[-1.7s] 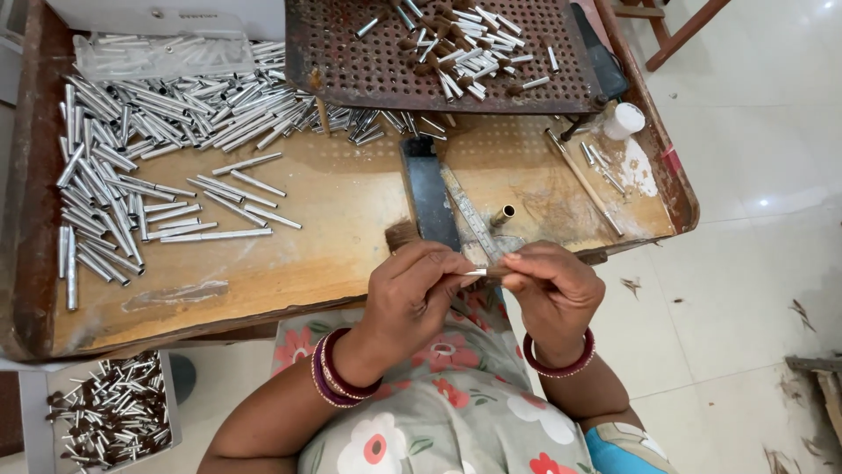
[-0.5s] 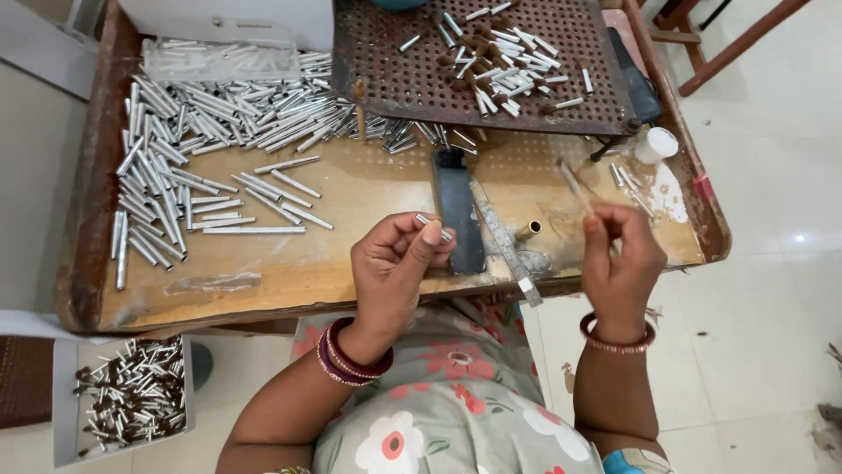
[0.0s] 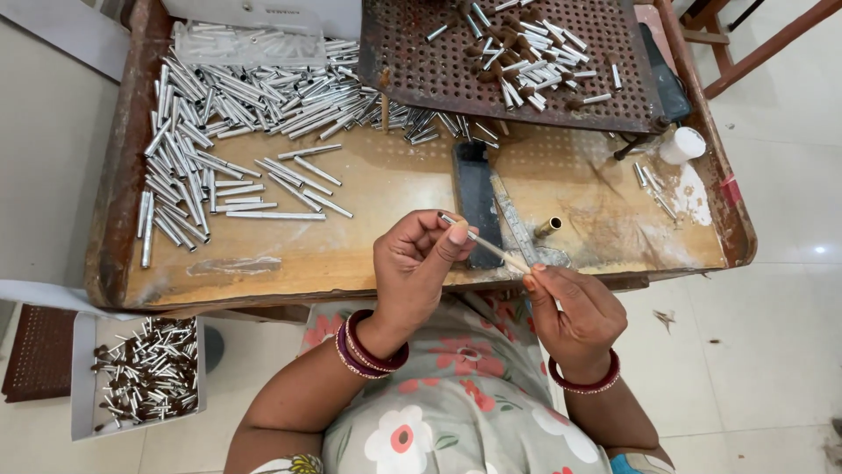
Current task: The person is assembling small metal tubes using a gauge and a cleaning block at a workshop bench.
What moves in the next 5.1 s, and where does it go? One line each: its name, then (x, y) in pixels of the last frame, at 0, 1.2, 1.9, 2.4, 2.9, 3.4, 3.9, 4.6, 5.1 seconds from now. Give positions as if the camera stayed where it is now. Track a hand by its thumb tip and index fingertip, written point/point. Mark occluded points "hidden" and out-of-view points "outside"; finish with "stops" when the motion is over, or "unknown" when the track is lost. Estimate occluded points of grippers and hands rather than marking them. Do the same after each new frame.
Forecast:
wooden rod tool with metal tip: (507, 258) (630, 217) stops
short silver ferrule with bristles: (455, 225) (519, 291) (539, 293) (552, 307) (554, 304) (490, 259) (540, 71) hidden hidden
left hand: (457, 231)/(459, 227) (496, 267)/(507, 270) (527, 307)/(533, 294) (505, 335)/(499, 317) (516, 323)/(511, 311) (495, 275)/(493, 270) (420, 218)/(406, 178) (414, 240)/(393, 192) (442, 265)/(439, 249)
right hand: (529, 274)/(541, 268) (521, 309)/(525, 290) (542, 313)/(556, 305) (564, 320)/(562, 307) (561, 320)/(564, 306) (510, 282)/(507, 272) (528, 86)/(535, 79) (455, 264)/(458, 249) (455, 253)/(460, 250)

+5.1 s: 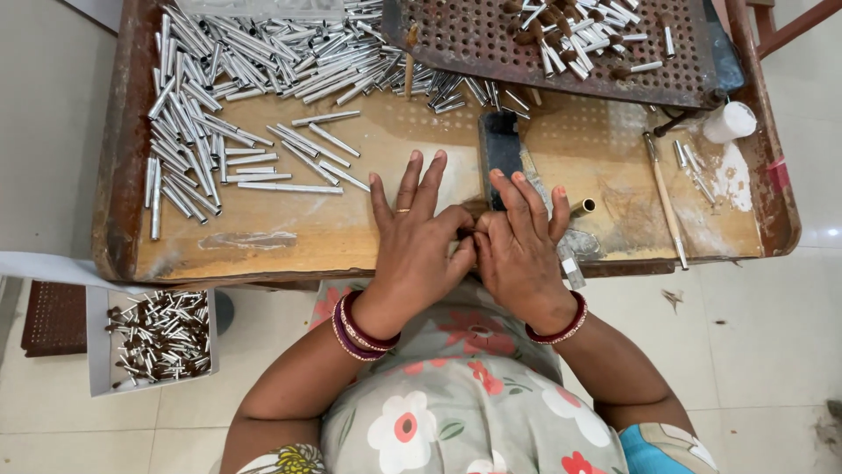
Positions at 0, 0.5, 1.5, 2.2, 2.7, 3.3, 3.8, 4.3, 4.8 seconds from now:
small brass cylinder cup: (583, 208) (583, 208) (583, 208) (583, 208) (583, 208) (610, 217) (605, 209) (591, 208) (585, 211)
small tuft of brown bristles: (476, 229) (503, 238) (568, 260) (590, 219) (595, 209) (606, 212) (601, 204) (590, 205) (598, 211)
left hand: (465, 244)/(463, 227) (514, 249)/(499, 253) (564, 251)/(554, 262) (575, 221)/(599, 174) (547, 213)/(541, 174) (481, 187)/(465, 199) (477, 193)/(461, 209) (483, 205)/(469, 194) (538, 224)/(529, 201)
right hand: (478, 232)/(485, 229) (532, 252)/(539, 250) (570, 267)/(576, 251) (594, 214)/(593, 210) (578, 236)/(625, 185) (578, 218)/(597, 207) (573, 214)/(596, 210) (573, 215)/(596, 202) (609, 207)/(606, 209)

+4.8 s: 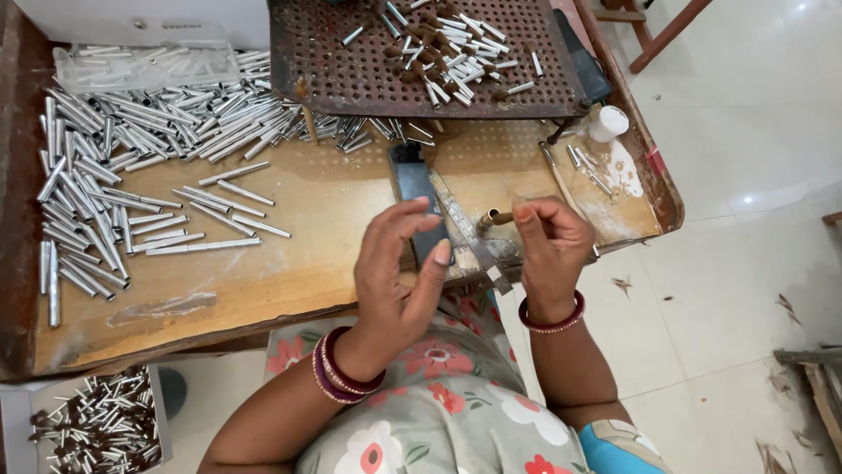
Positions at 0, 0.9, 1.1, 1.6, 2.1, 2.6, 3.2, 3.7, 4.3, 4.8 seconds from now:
short silver ferrule: hidden hidden hidden hidden hidden (475, 269) (481, 280) (472, 284) stops
long silver tube: hidden hidden hidden hidden hidden (488, 300) (463, 281) (456, 285) (446, 287) (442, 292)
small tuft of brown bristles: (505, 217) (483, 265) (483, 261) (525, 245) (520, 242) (498, 269) (505, 274) (491, 283) (496, 281) (488, 284)
left hand: (439, 243)/(426, 223) (471, 262)/(472, 271) (452, 254)/(450, 258) (233, 187)/(241, 182) (264, 172)/(269, 155) (484, 281)/(482, 278) (470, 292)/(475, 279) (460, 284)/(462, 274) (455, 287)/(454, 276) (462, 294)/(457, 279)
right hand: (513, 212)/(512, 214) (477, 275)/(489, 259) (483, 260)/(493, 258) (537, 241)/(540, 236) (525, 243)/(530, 236) (511, 264)/(511, 257) (510, 268)/(504, 258) (500, 283)/(494, 275) (495, 325)/(497, 258) (504, 364)/(495, 259)

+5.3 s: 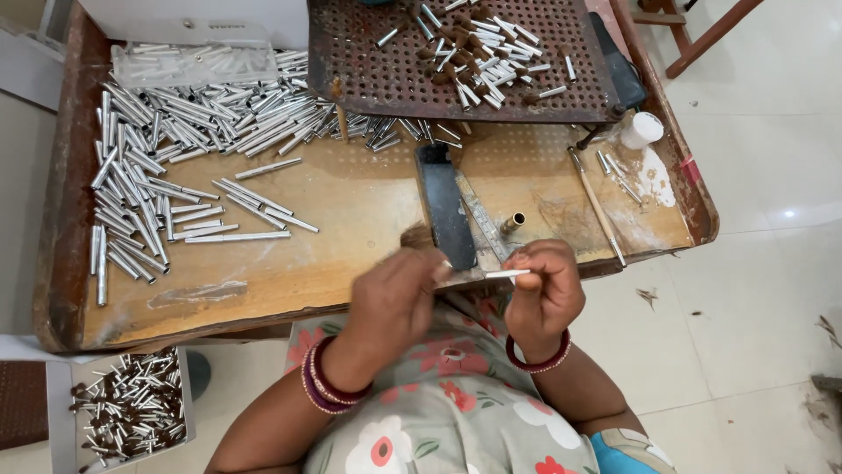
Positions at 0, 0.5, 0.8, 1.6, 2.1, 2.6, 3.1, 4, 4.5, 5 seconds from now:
wooden rod tool with metal tip: (597, 207) (597, 207) (562, 211) (478, 263) (552, 205) (591, 189) stops
short silver ferrule: (516, 274) (438, 241) (410, 234) (418, 233) (441, 247) (489, 284) (481, 294) (492, 293) (523, 304) (522, 303)
long silver tube: (471, 275) (340, 199) stops
small tuft of brown bristles: hidden hidden hidden hidden (430, 243) hidden hidden (481, 281) (514, 291) (513, 290)
left hand: (431, 267)/(436, 255) (444, 255)/(445, 246) (410, 239)/(412, 232) (419, 240)/(421, 234) (451, 255)/(445, 250) (459, 272)/(468, 268) (451, 267)/(459, 273) (494, 306)/(490, 301) (484, 334)/(469, 320) (489, 343)/(479, 320)
right hand: (509, 278)/(514, 265) (522, 228)/(534, 213) (568, 209)/(577, 208) (493, 272)/(502, 265) (537, 225)/(545, 211) (491, 296)/(493, 278) (489, 306)/(493, 295) (501, 313)/(511, 299) (537, 315)/(531, 304) (541, 314)/(533, 301)

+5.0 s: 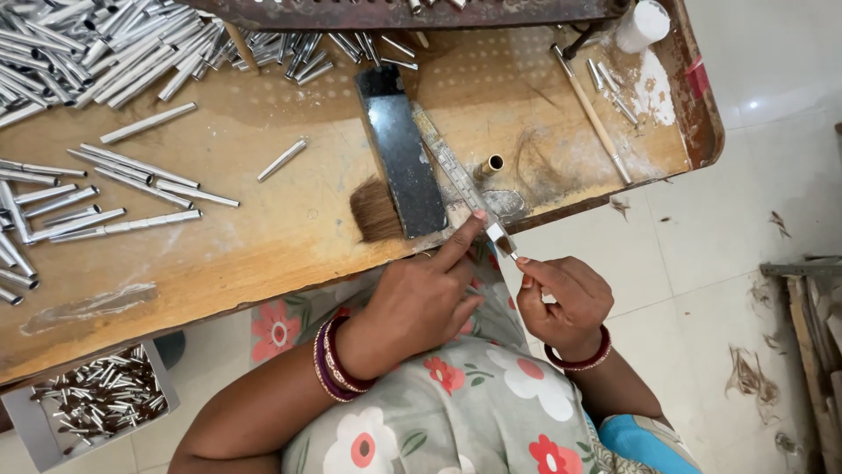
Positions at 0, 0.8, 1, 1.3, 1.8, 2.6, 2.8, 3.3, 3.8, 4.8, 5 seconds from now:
small brass cylinder cup: (489, 167) (489, 167) (489, 167) (489, 167) (489, 167) (489, 167) (489, 167) (489, 167) (489, 167) (531, 154) (524, 155)
small tuft of brown bristles: hidden hidden hidden hidden (390, 215) (491, 234) (533, 156) (517, 161) (517, 154) (517, 148) (510, 149)
left hand: (478, 306)/(466, 280) (405, 239)/(379, 161) (390, 235)/(348, 142) (350, 221)/(314, 167) (381, 223)/(377, 207) (471, 224)/(462, 233) (484, 182)/(467, 114) (494, 173)/(518, 98) (446, 162)/(421, 90) (341, 156)/(326, 147) (343, 156)/(327, 149)
right hand: (537, 271)/(529, 259) (434, 216)/(434, 195) (423, 218)/(425, 201) (389, 223)/(386, 210) (400, 206)/(405, 201) (508, 229)/(514, 214) (550, 155)/(547, 152) (519, 158)/(518, 154) (502, 198)/(549, 115) (492, 161)/(516, 148) (491, 164)/(514, 151)

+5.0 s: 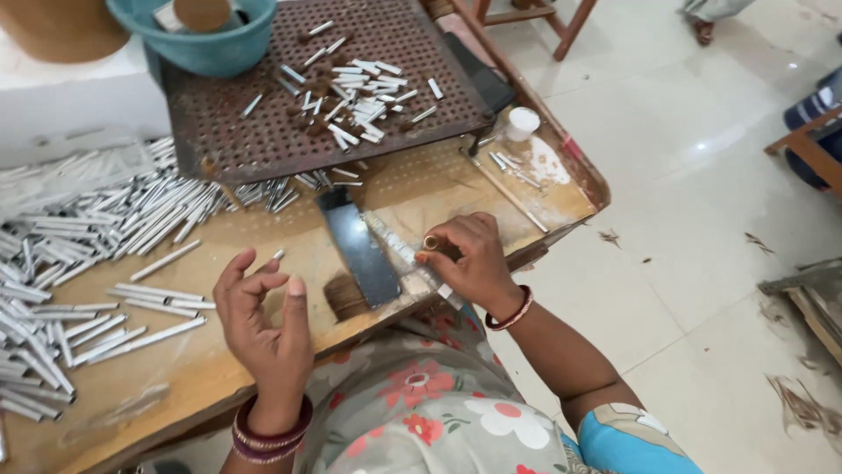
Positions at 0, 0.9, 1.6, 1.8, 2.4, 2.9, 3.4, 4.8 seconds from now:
small brass cylinder cup: (432, 245) (398, 256) stops
small tuft of brown bristles: (430, 241) (429, 239) (427, 301) (417, 299) (458, 265) (448, 268) (449, 271) (423, 313)
left hand: (294, 278)/(280, 276) (319, 292)/(304, 280) (403, 300)/(407, 310) (403, 302)/(406, 313) (53, 283)/(59, 273) (128, 286)/(131, 286) (129, 283)/(130, 274) (388, 325)/(384, 312)
right hand: (418, 256)/(433, 241) (432, 238)/(437, 237) (428, 315)/(427, 284) (417, 307)/(427, 292) (465, 262)/(472, 252) (453, 263)/(461, 256) (451, 269)/(457, 256) (429, 309)/(424, 302)

